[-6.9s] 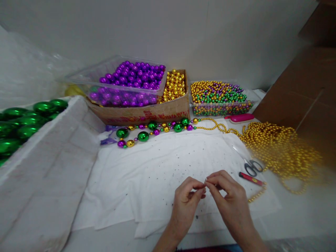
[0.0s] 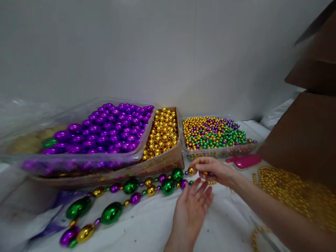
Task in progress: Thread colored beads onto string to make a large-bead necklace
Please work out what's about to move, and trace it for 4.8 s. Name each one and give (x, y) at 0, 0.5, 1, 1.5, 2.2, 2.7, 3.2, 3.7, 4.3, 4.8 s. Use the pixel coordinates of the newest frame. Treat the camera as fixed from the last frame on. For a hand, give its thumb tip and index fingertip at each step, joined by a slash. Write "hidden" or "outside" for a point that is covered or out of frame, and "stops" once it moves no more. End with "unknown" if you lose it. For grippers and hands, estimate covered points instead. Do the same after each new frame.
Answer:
handful of small gold beads: (206, 174) (192, 194) (193, 200) hidden hidden hidden (192, 142) hidden hidden (194, 145)
left hand: (189, 182)/(200, 182) (193, 184)/(195, 182) (196, 188)/(196, 185) (202, 138)/(204, 139) (197, 129)/(198, 129) (197, 136)/(198, 137) (193, 130)/(195, 131) (194, 143)/(196, 142) (195, 145)/(196, 143) (199, 136)/(200, 140)
right hand: (197, 166)/(192, 166) (204, 160)/(197, 161) (199, 132)/(200, 131) (202, 127)/(203, 126) (205, 127)/(205, 126) (200, 130)/(201, 129) (191, 142)/(190, 140) (211, 125)/(209, 125) (193, 130)/(194, 128) (201, 129)/(201, 129)

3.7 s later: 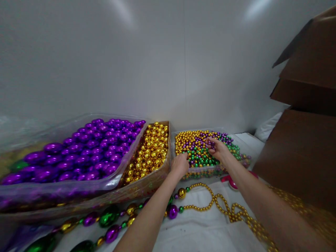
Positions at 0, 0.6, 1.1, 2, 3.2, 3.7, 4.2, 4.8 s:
handful of small gold beads: hidden hidden (186, 164) hidden hidden (186, 163) (196, 207) outside
handful of small purple beads: (211, 146) hidden hidden (208, 148) (218, 171) outside outside outside
left hand: (186, 161)/(189, 160) (187, 164)/(189, 161) (191, 154)/(192, 159) (189, 160)/(189, 162) (190, 161)/(191, 162) (194, 158)/(193, 161) (191, 162)/(188, 159) outside
right hand: (204, 141)/(203, 141) (187, 145)/(189, 143) (194, 145)/(195, 144) (208, 141)/(204, 142) (219, 157)/(210, 160) (217, 224)/(207, 235) unknown

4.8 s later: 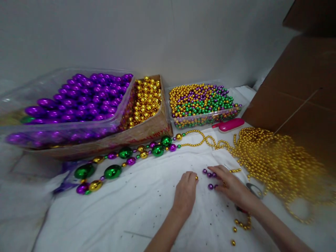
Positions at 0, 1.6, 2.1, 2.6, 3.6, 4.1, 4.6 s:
handful of small gold beads: (196, 178) hidden hidden (200, 175) (192, 184) stops
handful of small green beads: hidden (193, 107) (203, 101) (202, 108) (203, 132) (204, 116) (192, 111)
right hand: (218, 187)/(207, 169) (190, 111)/(190, 108) (195, 98)/(193, 99) (206, 97)/(200, 102) (204, 116)/(195, 124) (196, 108)/(195, 110) (187, 117)/(186, 116)

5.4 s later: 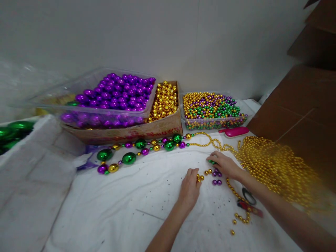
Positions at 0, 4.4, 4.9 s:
left hand: (199, 183)/(201, 170) (80, 86)/(72, 81) (130, 113)/(130, 104)
right hand: (215, 165)/(207, 161) (157, 115)/(158, 112) (156, 117)/(157, 116)

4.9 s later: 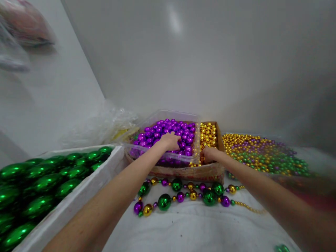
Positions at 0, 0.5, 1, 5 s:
handful of large gold beads: (203, 155) (233, 152) (316, 243) hidden
right hand: (200, 156)/(199, 153) (231, 140)/(220, 145) (311, 218)/(281, 216) unknown

